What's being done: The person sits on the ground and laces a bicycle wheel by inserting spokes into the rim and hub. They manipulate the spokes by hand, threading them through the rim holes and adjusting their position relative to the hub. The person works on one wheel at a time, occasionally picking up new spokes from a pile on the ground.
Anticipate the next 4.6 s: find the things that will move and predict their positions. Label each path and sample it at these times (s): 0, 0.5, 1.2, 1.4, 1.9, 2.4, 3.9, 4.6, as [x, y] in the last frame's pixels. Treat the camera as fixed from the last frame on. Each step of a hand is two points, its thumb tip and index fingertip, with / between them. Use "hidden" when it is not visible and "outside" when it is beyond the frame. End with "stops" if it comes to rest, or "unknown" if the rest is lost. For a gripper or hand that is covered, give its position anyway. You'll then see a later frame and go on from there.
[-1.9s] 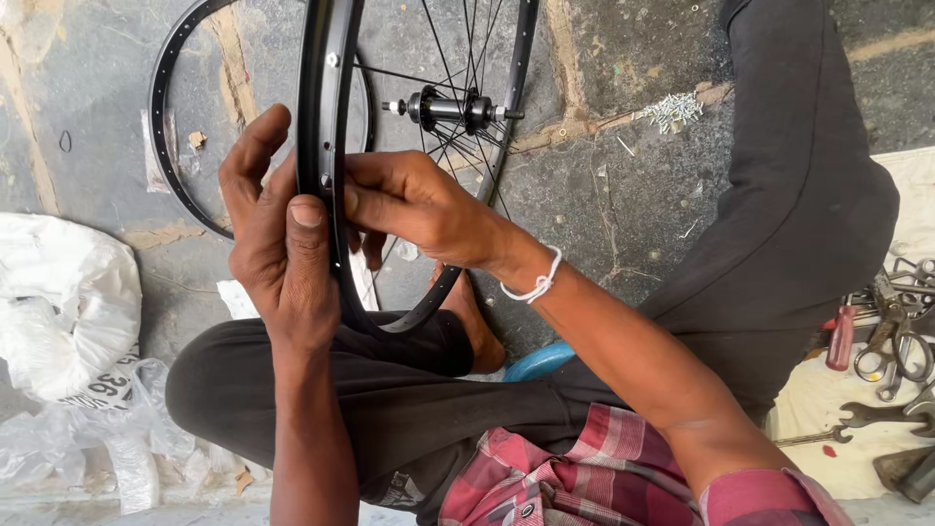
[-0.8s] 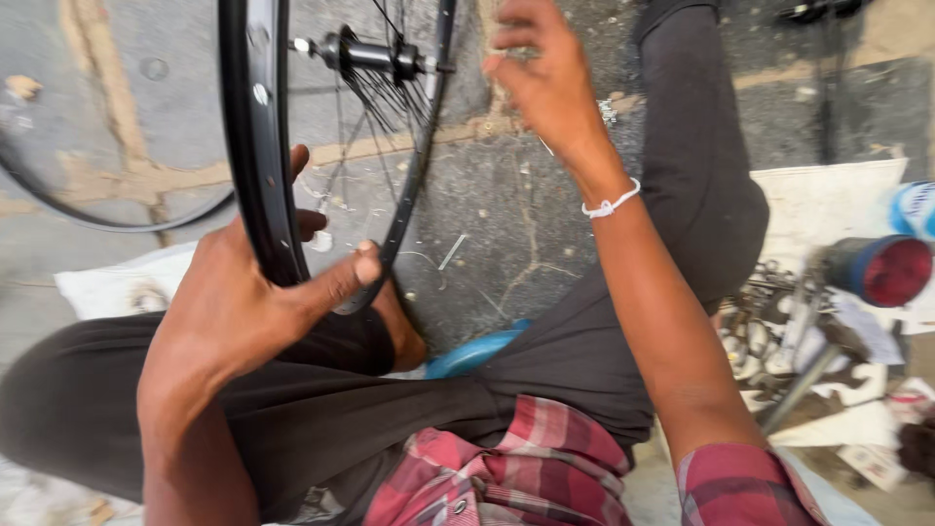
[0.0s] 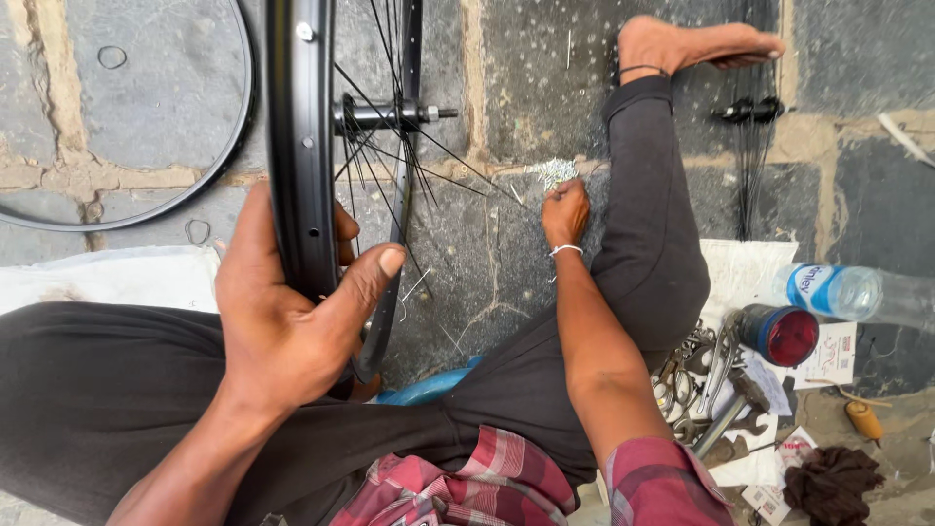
black bicycle wheel with hub and spokes: [358, 114] [331, 150] [284, 175] [287, 173] [330, 187] [370, 165] [385, 164] [364, 177]
small silver spoke nipple: hidden [559, 103] [378, 248] [379, 254] hidden hidden hidden [266, 244]
left hand: [394, 249]/[336, 222] [445, 265]/[400, 240] [441, 266]/[403, 232] [447, 264]/[411, 231] [392, 256]/[396, 243] [240, 302]/[227, 226] [212, 319]/[201, 232] [228, 165]/[270, 166]
right hand: [550, 185]/[563, 183] [567, 107]/[559, 102] [402, 256]/[372, 197] [400, 256]/[368, 196] [446, 211]/[440, 190] [279, 291]/[241, 269] [270, 296]/[224, 260] [291, 144]/[298, 84]

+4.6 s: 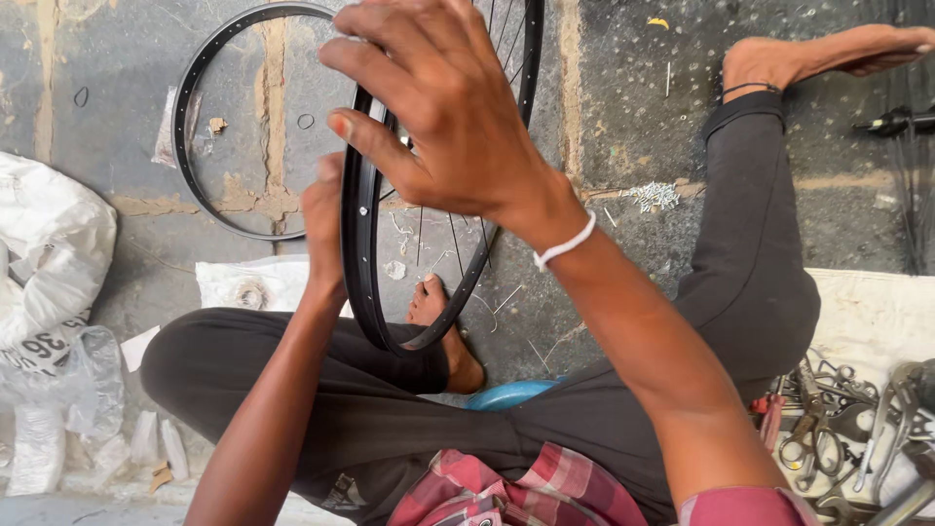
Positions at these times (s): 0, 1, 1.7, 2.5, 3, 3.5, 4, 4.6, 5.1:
black bicycle wheel with hub and spokes: [431, 161] [400, 141] [424, 145] [428, 132] [413, 122] [433, 103] [457, 106] [450, 107] [453, 115]
small silver spoke nipple: [362, 210] [368, 182] [387, 166] [401, 182] [406, 73] [396, 17] [401, 23] [383, 26] [392, 57]
left hand: [349, 167]/[380, 174] [323, 36]/[340, 43] [403, 190]/[389, 195] [416, 37]/[397, 41] [441, 247]/[408, 219] [461, 244]/[427, 214] [465, 237]/[427, 220] [462, 232]/[429, 220] [465, 235]/[443, 197]
right hand: [358, 108]/[364, 72] [348, 57]/[361, 56] [361, 34]/[375, 43] [348, 47]/[360, 42] [466, 63]/[480, 68] [475, 175]/[479, 147] [497, 156]/[503, 170] [474, 145]/[486, 147] [492, 183]/[479, 182]

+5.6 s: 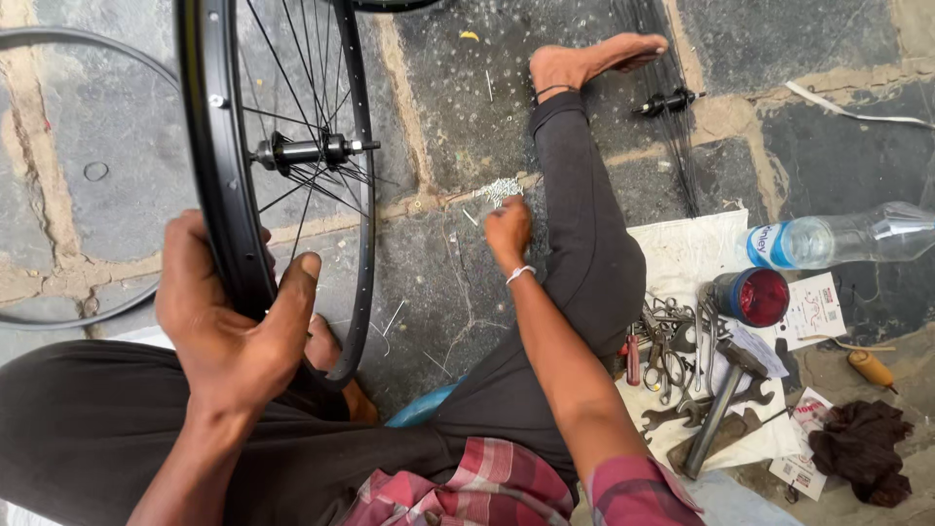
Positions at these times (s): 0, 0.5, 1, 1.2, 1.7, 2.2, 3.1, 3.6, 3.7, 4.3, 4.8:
black bicycle wheel with hub and spokes: [292, 152] [328, 158] [287, 182] [273, 194] [253, 193] [236, 195] [372, 170] [371, 165] [371, 167] [318, 162] [350, 184]
small silver spoke nipple: [218, 101] [297, 122] [322, 106] [313, 109] [304, 108] [269, 108] [277, 145] [271, 138] [271, 139] hidden hidden
small silver spoke nipple: hidden hidden [458, 134] [335, 241] [332, 243] hidden hidden hidden hidden [227, 198] [271, 159]
left hand: [301, 252]/[249, 241] [360, 268]/[327, 262] [377, 256]/[331, 251] [373, 264]/[332, 245] [364, 266]/[329, 244] [342, 264]/[311, 241] [253, 267]/[244, 214] [251, 263]/[241, 211] [246, 271]/[239, 215] [343, 314]/[317, 251] [355, 288]/[303, 278]
right hand: [496, 210]/[503, 200] [505, 204]/[516, 203] [471, 140]/[457, 129] [343, 237]/[322, 203] [348, 249]/[324, 215] [302, 258]/[307, 238] [284, 270]/[251, 279] [273, 263]/[231, 269] [287, 315]/[240, 248] [387, 369]/[375, 355] [516, 195]/[517, 194]

